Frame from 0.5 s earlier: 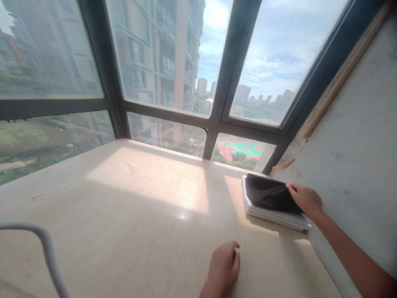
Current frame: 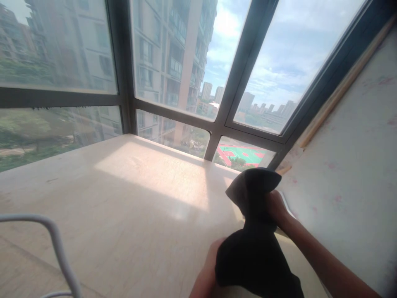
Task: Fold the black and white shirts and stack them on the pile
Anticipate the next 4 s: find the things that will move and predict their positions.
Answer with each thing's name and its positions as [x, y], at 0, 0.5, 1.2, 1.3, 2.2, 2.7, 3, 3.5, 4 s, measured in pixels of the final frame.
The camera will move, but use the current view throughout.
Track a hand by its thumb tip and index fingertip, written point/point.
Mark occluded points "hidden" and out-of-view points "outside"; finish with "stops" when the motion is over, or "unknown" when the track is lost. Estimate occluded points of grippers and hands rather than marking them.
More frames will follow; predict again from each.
black shirt: [256, 236] [251, 202] [159, 224] [159, 224] [151, 206] [155, 201] [151, 215] stops
white shirt: [276, 208] [276, 208] [276, 208] [276, 208] [276, 208] [276, 208] [279, 196] [273, 194] hidden
left hand: [232, 246]/[235, 248] [233, 250]/[238, 251] [231, 254]/[237, 253] [232, 253]/[237, 252] [169, 211]/[161, 204] [175, 200]/[165, 196] [210, 223]/[211, 224] stops
right hand: [260, 181]/[259, 187] [289, 139]/[277, 136] [244, 222]/[238, 221] [254, 239]/[249, 238] [261, 241]/[253, 240] [271, 201]/[267, 197] [270, 201]/[267, 205] [281, 192]/[280, 193] unknown

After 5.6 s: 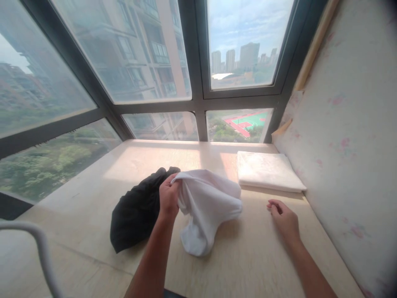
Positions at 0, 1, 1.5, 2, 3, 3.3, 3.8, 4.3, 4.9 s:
white shirt: [208, 205] [145, 209] [118, 167] [146, 194] [133, 205] stops
cream shirt: [268, 171] [268, 171] [268, 171] [268, 171] [268, 171] [261, 168] [262, 152] [224, 222] hidden
left hand: [179, 179]/[182, 175] [142, 191]/[136, 196] [95, 144]/[81, 145] [144, 188]/[134, 184] [202, 202]/[203, 205] [200, 201]/[202, 204] stops
right hand: [273, 207]/[269, 204] [270, 209]/[266, 206] [270, 209]/[265, 206] [269, 207]/[263, 206] [264, 166]/[267, 161] [265, 169]/[266, 174] [284, 130]/[283, 128] [240, 151]/[241, 151] [178, 223]/[169, 216]

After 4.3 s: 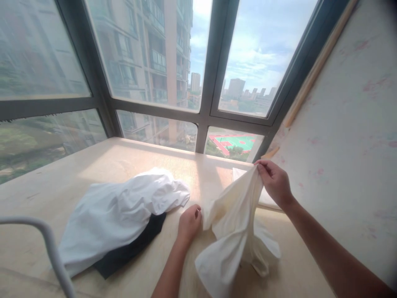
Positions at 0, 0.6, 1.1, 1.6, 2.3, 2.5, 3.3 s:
cream shirt: [236, 232] hidden hidden [134, 193] [124, 210] stops
white shirt: [264, 192] [264, 192] [264, 192] [264, 192] [264, 192] [264, 192] [252, 185]
right hand: [257, 165]/[253, 166] [212, 226]/[201, 219] [265, 226]/[260, 224] [260, 227]/[254, 225] [262, 223]/[256, 224] [261, 218]/[256, 217] [259, 185]/[257, 188]

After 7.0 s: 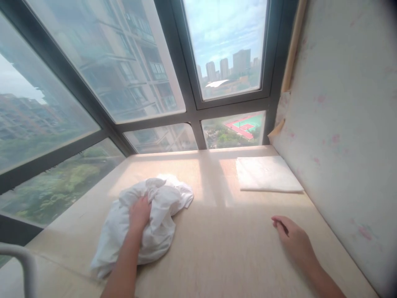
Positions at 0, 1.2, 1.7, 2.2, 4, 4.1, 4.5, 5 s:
white shirt: [154, 217] [145, 217] [145, 217] [145, 217] hidden hidden hidden hidden
white shirt with chest logo: [267, 174] [256, 171] [253, 159] hidden [156, 208] [154, 209] [147, 213] [147, 213]
left hand: [147, 183]/[139, 178] [213, 216]/[212, 225] [213, 217]/[212, 224] [212, 220]/[212, 225] [136, 192]/[133, 198] unknown
right hand: [278, 224]/[273, 221] [267, 171]/[265, 174] [282, 140]/[281, 139] unknown

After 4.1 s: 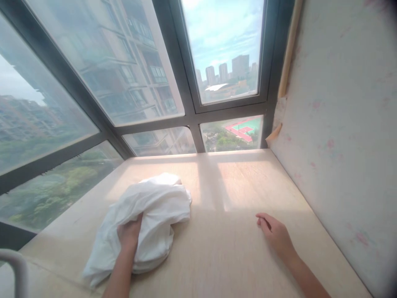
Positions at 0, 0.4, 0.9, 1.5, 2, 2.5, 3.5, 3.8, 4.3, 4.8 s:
white shirt with chest logo: [152, 213] [145, 217] [145, 217] [145, 217] [145, 217] [145, 217] [145, 217] [146, 218] [152, 218] [161, 218]
right hand: [262, 220]/[256, 219] [260, 221]/[254, 218] [235, 213]/[232, 223] [228, 213]/[230, 223] [228, 213]/[230, 223] [228, 213]/[229, 223] [226, 215]/[228, 225] [225, 217]/[228, 226] [226, 217]/[227, 226] [195, 227]/[190, 217]

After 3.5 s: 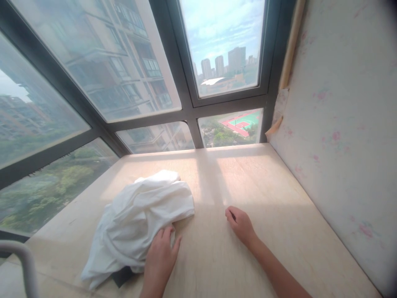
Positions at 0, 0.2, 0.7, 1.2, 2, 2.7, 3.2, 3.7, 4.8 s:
white shirt with chest logo: [144, 217] [145, 217] [150, 218] [160, 217] [210, 183] [243, 181] [230, 196] [238, 199] [234, 217]
left hand: [179, 236]/[177, 230] [162, 248]/[166, 242] [130, 223]/[133, 210] [194, 251]/[209, 239] [162, 179]/[164, 180] [88, 145]/[103, 135] outside [191, 149]/[187, 143] [171, 198]/[171, 189]
right hand: [228, 210]/[229, 220] [226, 212]/[229, 221] [227, 213]/[228, 221] [196, 224]/[190, 215] [252, 186]/[237, 157] unknown

